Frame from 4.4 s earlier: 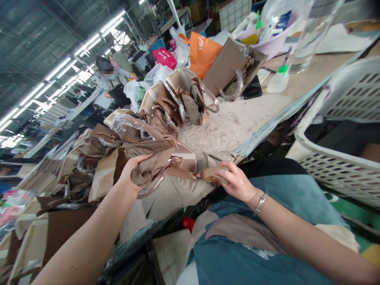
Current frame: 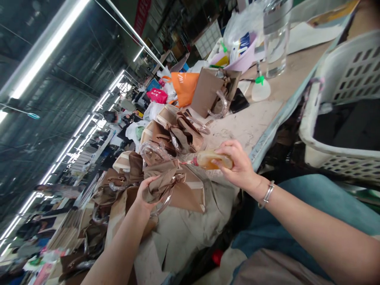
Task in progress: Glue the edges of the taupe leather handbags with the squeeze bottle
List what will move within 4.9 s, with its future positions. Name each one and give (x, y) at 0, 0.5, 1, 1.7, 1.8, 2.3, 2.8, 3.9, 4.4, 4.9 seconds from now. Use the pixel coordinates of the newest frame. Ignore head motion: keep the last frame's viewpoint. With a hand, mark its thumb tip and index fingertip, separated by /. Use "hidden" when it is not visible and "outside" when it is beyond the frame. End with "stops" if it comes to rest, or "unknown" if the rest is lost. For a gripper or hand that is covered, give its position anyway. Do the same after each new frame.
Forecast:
red-tipped glue squeeze bottle: (211, 161) (208, 160) (210, 163) (213, 165) (212, 166) (213, 164) (213, 164) (215, 174) stops
right hand: (214, 161)/(214, 153) (213, 161)/(210, 154) (214, 164)/(212, 157) (214, 164)/(213, 158) (214, 165)/(213, 159) (217, 164)/(215, 158) (215, 163)/(215, 157) (216, 173)/(215, 168) (216, 177)/(214, 172) (216, 171)/(215, 166)

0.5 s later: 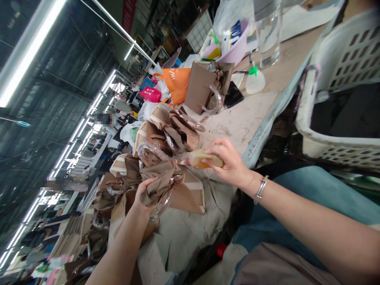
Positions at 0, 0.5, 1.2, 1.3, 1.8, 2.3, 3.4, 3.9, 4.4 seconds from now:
red-tipped glue squeeze bottle: (203, 159) (205, 162) (208, 165) (208, 165) (209, 163) (209, 163) (212, 173) stops
right hand: (208, 161)/(205, 154) (210, 163)/(206, 156) (210, 163)/(209, 157) (210, 164)/(209, 158) (213, 163)/(210, 157) (211, 162)/(210, 156) (213, 172)/(211, 167) (213, 175)/(211, 170) (213, 170)/(212, 164)

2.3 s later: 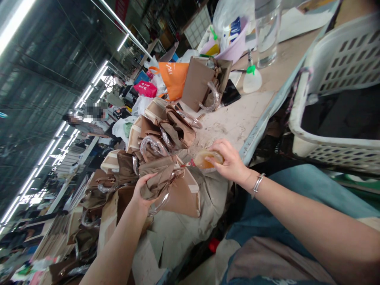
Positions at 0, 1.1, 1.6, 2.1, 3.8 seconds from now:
red-tipped glue squeeze bottle: (206, 159) (208, 170) (208, 172) (208, 170) (206, 176)
left hand: (158, 177)/(157, 175) (157, 175)/(157, 174) (157, 175)/(158, 172) (158, 175)/(160, 173) (149, 184)/(150, 180)
right hand: (208, 159)/(208, 152) (210, 168)/(208, 163) (209, 172)/(207, 167) (209, 167)/(208, 161) (207, 173)/(205, 166)

